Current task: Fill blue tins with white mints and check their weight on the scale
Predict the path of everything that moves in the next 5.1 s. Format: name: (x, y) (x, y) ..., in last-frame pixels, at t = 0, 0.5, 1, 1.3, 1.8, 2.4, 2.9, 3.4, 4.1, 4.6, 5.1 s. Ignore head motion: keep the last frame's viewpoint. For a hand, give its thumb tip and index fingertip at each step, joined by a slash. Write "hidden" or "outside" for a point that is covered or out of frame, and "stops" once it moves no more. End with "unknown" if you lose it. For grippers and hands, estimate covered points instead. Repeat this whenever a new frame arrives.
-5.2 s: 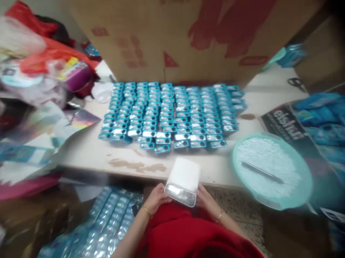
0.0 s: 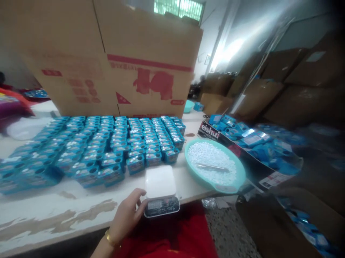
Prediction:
teal bowl of white mints: (215, 166) (215, 166) (210, 169) (207, 171) (204, 180) (207, 180) (216, 172) (219, 169) (216, 166) stops
blue mint tin: hidden hidden hidden hidden (182, 126) (187, 123) (167, 170) (164, 172) stops
left hand: (147, 201)/(145, 197) (152, 193)/(153, 189) (159, 188)/(157, 189) (166, 182)/(165, 182) (184, 127)/(184, 125) (191, 122)/(189, 121) (174, 171)/(168, 172) (148, 165)/(146, 162) (154, 181)/(156, 168) (168, 184)/(168, 167) (151, 172)/(152, 164)

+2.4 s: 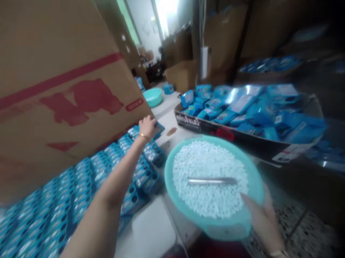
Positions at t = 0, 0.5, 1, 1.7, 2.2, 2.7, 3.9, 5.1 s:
teal bowl of white mints: (213, 183) (218, 178) (217, 177) (214, 181) stops
blue mint tin: (157, 130) (150, 230) (148, 235) stops
left hand: (157, 128)/(156, 128) (154, 239)/(148, 243) outside outside outside/(142, 240) outside/(114, 257) outside unknown
right hand: (242, 190)/(259, 180) (245, 198)/(261, 179) (248, 201)/(268, 180) outside/(168, 236) outside/(149, 226) (205, 205)/(205, 200) (145, 237)/(143, 236) (145, 240)/(140, 232)

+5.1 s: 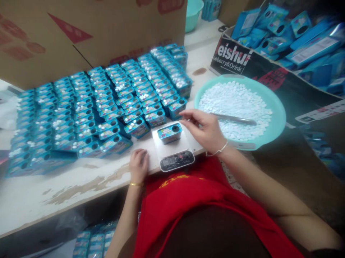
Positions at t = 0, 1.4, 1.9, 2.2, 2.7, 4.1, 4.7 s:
blue mint tin: (170, 133) (170, 133) (170, 133) (170, 133) (170, 133) (169, 139) (171, 142)
right hand: (183, 122)/(178, 117) (180, 121)/(175, 116) (197, 133)/(186, 126) (191, 132)/(183, 123) (187, 127)/(181, 126) (183, 133)/(180, 139) (182, 131)/(176, 126)

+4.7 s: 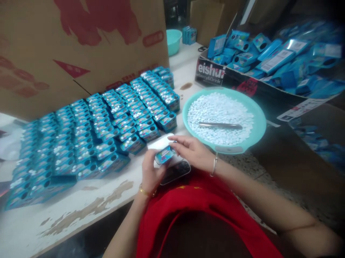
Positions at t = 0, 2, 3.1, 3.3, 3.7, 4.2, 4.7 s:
blue mint tin: (165, 155) (181, 79) stops
blue mint tin: hidden (167, 62) (162, 145) stops
left hand: (168, 159)/(162, 152) (170, 55)/(166, 57) (146, 150)/(143, 147) (142, 161)/(139, 156) (146, 161)/(145, 153) (164, 158)/(161, 145) (156, 156)/(154, 145)

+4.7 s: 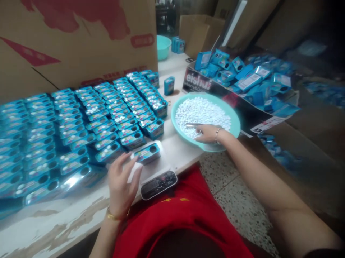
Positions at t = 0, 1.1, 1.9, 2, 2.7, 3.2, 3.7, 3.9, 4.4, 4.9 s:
left hand: (140, 169)/(139, 157) (128, 192)/(126, 183) (125, 192)/(126, 185) (126, 192)/(126, 185) (136, 182)/(136, 173) (146, 169)/(143, 157) (131, 180)/(129, 171) (123, 184)/(122, 175) (124, 188)/(124, 182) (126, 187)/(125, 182)
right hand: (196, 139)/(197, 135) (148, 150)/(144, 151) (168, 129)/(169, 128) (187, 129)/(189, 126) (201, 126)/(200, 128) (160, 137)/(162, 139) (143, 147)/(144, 150) (147, 135)/(151, 139) (146, 147)/(153, 146) (192, 133)/(192, 131)

